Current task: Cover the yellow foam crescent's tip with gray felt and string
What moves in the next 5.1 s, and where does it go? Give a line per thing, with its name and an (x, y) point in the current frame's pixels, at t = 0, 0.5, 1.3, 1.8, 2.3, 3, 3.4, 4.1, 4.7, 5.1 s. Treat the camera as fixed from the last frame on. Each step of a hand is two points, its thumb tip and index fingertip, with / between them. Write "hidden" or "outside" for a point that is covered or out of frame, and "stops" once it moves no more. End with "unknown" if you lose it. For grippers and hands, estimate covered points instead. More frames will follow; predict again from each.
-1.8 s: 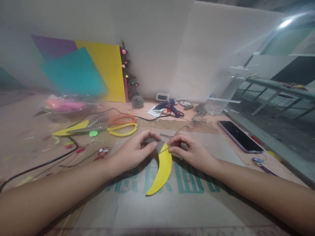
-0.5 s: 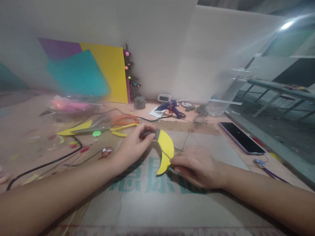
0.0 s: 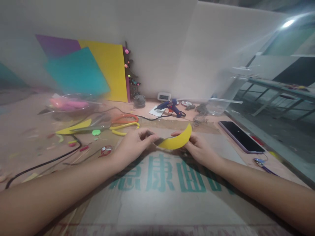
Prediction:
yellow foam crescent: (177, 142) (172, 131) (173, 137) (174, 137) (173, 138) (171, 137) (168, 141) (166, 138) stops
gray string: (177, 149) (170, 148) (174, 149) (178, 148) (177, 147) (177, 147) (177, 149) (178, 152) stops
blue hot glue gun: (169, 106) (169, 106) (169, 106) (169, 106) (169, 105) (199, 96) (201, 133) (193, 139) stops
left hand: (159, 136)/(157, 140) (154, 127)/(151, 135) (156, 133)/(154, 138) (158, 136)/(155, 141) (159, 136)/(155, 142) (157, 135)/(151, 141) (156, 132)/(150, 139) stops
right hand: (178, 138)/(175, 142) (172, 154)/(170, 150) (189, 157)/(182, 150) (189, 117)/(188, 110) (168, 110)/(171, 110) (190, 106)/(189, 109) (193, 137)/(190, 141) (184, 144)/(187, 144) stops

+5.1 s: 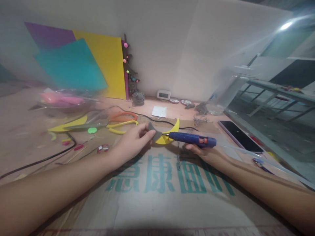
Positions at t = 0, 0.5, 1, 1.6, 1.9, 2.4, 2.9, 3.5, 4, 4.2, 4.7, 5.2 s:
yellow foam crescent: (166, 138) (166, 138) (166, 138) (166, 138) (166, 138) (168, 138) (173, 140) (172, 138) (169, 132) (169, 135) (173, 141) (177, 156)
gray string: (178, 152) (178, 152) (178, 153) (178, 153) (178, 153) (178, 150) (178, 148) (178, 146) (178, 139) (176, 140) (184, 130) (183, 136)
blue hot glue gun: (194, 139) (194, 139) (194, 139) (194, 138) (194, 139) (206, 131) (189, 105) (171, 105) stops
left hand: (156, 131)/(151, 138) (156, 131)/(151, 138) (156, 131)/(151, 138) (155, 132)/(150, 138) (155, 132)/(149, 138) (154, 132)/(149, 138) (156, 133)/(151, 140) (156, 132)/(151, 138) (152, 127)/(148, 135) (153, 129)/(149, 135) (155, 133)/(150, 141) (160, 143)/(154, 149)
right hand: (182, 143)/(188, 146) (182, 144)/(187, 145) (183, 143)/(187, 145) (184, 142)/(185, 141) (183, 143)/(188, 144) (196, 133)/(193, 141) (184, 109)/(184, 111) (171, 110)/(173, 110) (180, 135)/(173, 121) (176, 141)/(173, 143) (189, 128)/(189, 129) (190, 125)/(190, 127)

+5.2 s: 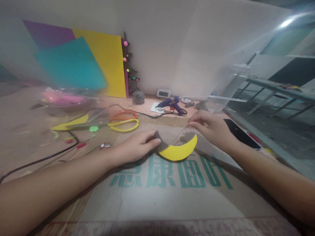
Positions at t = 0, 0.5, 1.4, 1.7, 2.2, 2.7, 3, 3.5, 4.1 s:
yellow foam crescent: (177, 152) (179, 151) (180, 151) (173, 136) (174, 137) (166, 145) (165, 148) (163, 158) (162, 159)
gray string: (183, 133) (174, 139) (170, 140) (170, 128) (170, 137) (172, 138) (169, 143) stops
left hand: (161, 140)/(155, 146) (162, 138)/(163, 141) (163, 140)/(158, 145) (158, 130)/(152, 137) (159, 129)/(158, 130) (156, 130)/(157, 125) (158, 132)/(159, 128) (161, 138)/(165, 135) (161, 139)/(164, 138)
right hand: (189, 122)/(190, 124) (176, 138)/(167, 125) (170, 140)/(168, 140) (186, 126)/(180, 126) (176, 141)/(177, 142) (177, 140)/(176, 133) (171, 142)/(168, 136) (173, 138)/(173, 141) (173, 138)/(172, 141)

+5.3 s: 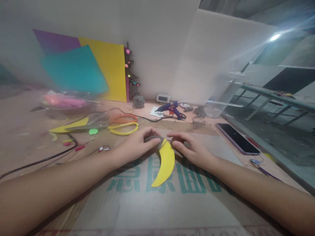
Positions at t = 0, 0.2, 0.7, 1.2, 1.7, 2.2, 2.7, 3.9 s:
yellow foam crescent: (167, 159) (169, 156) (171, 147) (172, 150) (172, 151) (171, 153) (171, 154) (169, 154)
gray string: (169, 140) (168, 144) (173, 142) (175, 140) (176, 141) (176, 142) (176, 144) (173, 144)
blue hot glue gun: (170, 108) (170, 108) (170, 108) (170, 108) (173, 105) (183, 107) (169, 106) (193, 140)
left hand: (160, 139)/(160, 139) (160, 138)/(158, 137) (158, 132)/(152, 142) (160, 134)/(153, 143) (160, 135)/(154, 144) (160, 136)/(154, 144) (161, 136)/(155, 146) (159, 136)/(153, 144)
right hand: (172, 142)/(166, 138) (171, 145)/(170, 148) (179, 143)/(177, 146) (182, 115)/(181, 109) (171, 112)/(174, 113) (179, 115)/(177, 118) (166, 114)/(165, 118) (187, 144)/(185, 147)

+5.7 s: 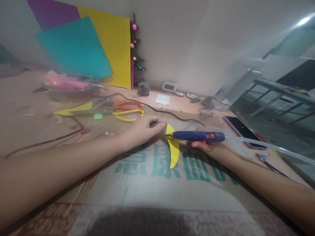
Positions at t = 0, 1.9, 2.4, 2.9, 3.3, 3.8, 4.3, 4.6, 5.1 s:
yellow foam crescent: (174, 144) (175, 145) (175, 146) (176, 146) (176, 146) (176, 145) (175, 145) (177, 145) (173, 138)
gray string: (171, 139) (172, 136) (172, 137) (178, 132) (178, 132) (180, 132) (181, 131) (177, 132) (176, 131)
blue hot glue gun: (199, 136) (201, 133) (201, 132) (209, 122) (226, 93) (175, 93) stops
left hand: (165, 124)/(159, 132) (167, 126)/(160, 134) (167, 127)/(159, 135) (167, 126)/(160, 134) (168, 127)/(161, 135) (168, 127)/(159, 135) (168, 127)/(163, 135) (168, 126)/(161, 135) (166, 119)/(161, 125)
right hand: (187, 143)/(197, 144) (188, 137)/(194, 139) (187, 135)/(191, 135) (199, 123)/(199, 134) (215, 99)/(201, 112) (171, 95)/(174, 99) (187, 104)/(189, 99) (179, 129)/(174, 117) (178, 130)/(178, 136)

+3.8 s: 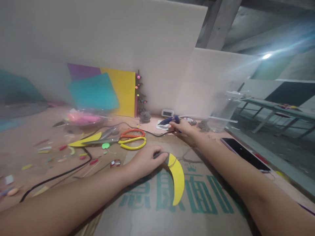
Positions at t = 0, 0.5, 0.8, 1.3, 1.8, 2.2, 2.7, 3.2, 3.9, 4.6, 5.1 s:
yellow foam crescent: (177, 173) (176, 172) (178, 173) (174, 165) (171, 165) (169, 170) (170, 175) (172, 171) (182, 173) (182, 179) (181, 189)
gray string: (179, 159) (180, 158) (177, 159) (176, 158) (174, 160) (174, 158) (176, 159) (180, 155) (179, 154) (178, 157) (176, 164)
left hand: (168, 154)/(161, 162) (168, 154)/(164, 162) (168, 154)/(162, 162) (165, 146)/(162, 152) (165, 147)/(161, 156) (166, 149)/(164, 157) (169, 155)/(166, 162) (168, 151)/(164, 160) (170, 156)/(166, 161) (171, 161)/(167, 167) (173, 167)/(167, 173)
right hand: (169, 122)/(172, 125) (183, 130)/(185, 126) (178, 156)/(173, 144) (177, 157)/(178, 162) (176, 160)/(178, 165) (178, 158)/(178, 160) (179, 155)/(179, 158) (186, 149)/(183, 139) (180, 157)/(184, 166) (180, 157)/(175, 148) (177, 161)/(176, 164)

